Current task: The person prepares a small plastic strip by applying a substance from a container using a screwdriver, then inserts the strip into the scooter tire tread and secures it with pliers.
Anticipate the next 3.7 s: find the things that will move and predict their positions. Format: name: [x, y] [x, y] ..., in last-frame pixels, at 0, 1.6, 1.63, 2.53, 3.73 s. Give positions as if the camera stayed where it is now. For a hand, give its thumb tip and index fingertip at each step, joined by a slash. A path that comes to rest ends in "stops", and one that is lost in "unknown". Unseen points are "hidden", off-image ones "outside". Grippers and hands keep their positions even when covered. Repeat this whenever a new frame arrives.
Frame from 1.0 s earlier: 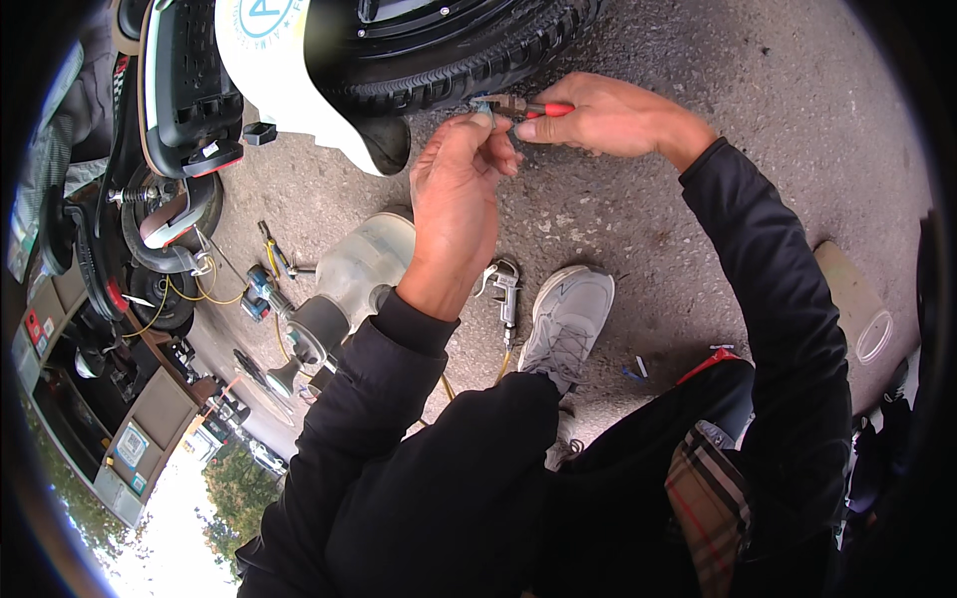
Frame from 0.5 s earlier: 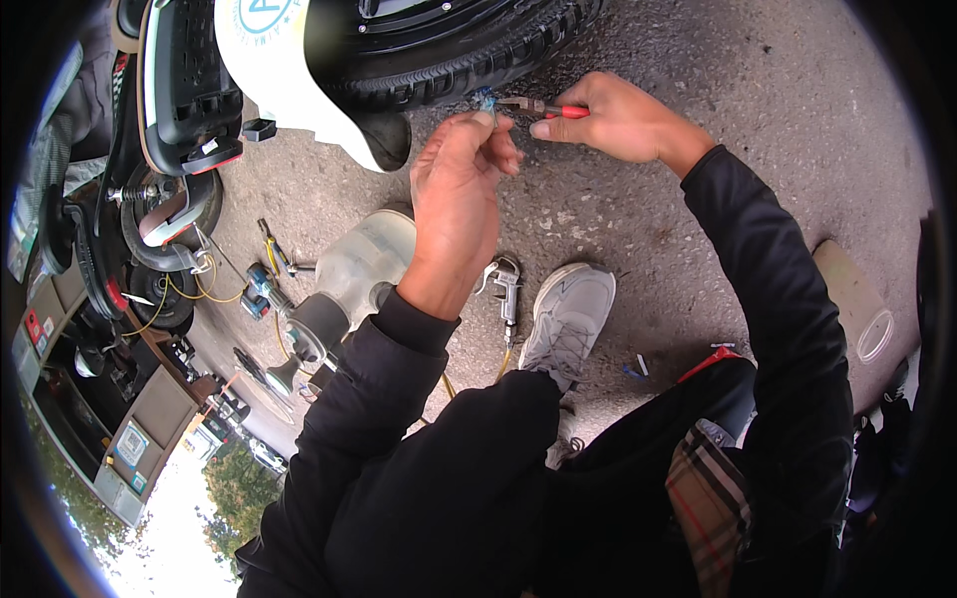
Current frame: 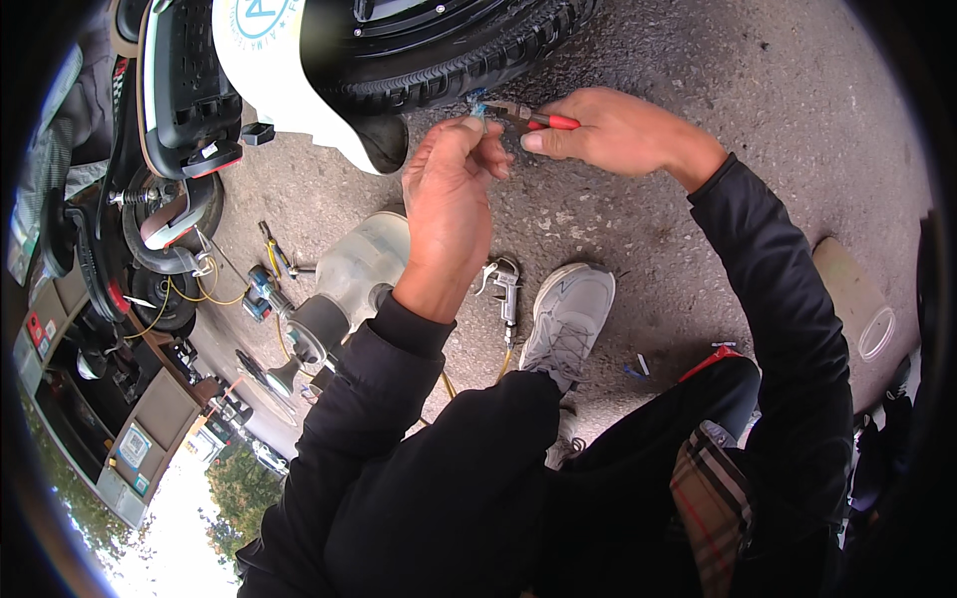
red-handled cutting pliers: [537, 120] [665, 335] [664, 333] [737, 270] hidden
small blue-gray plastic strip piece: [477, 111] [655, 272] [674, 273] [756, 257] hidden
left hand: [468, 122]/[485, 125] [642, 296]/[638, 259] [655, 311]/[654, 260] [643, 349]/[593, 350] [754, 526]/[782, 501]
right hand: [527, 145]/[576, 150] [643, 357]/[647, 340] [642, 358]/[647, 341] [676, 349]/[705, 322] outside

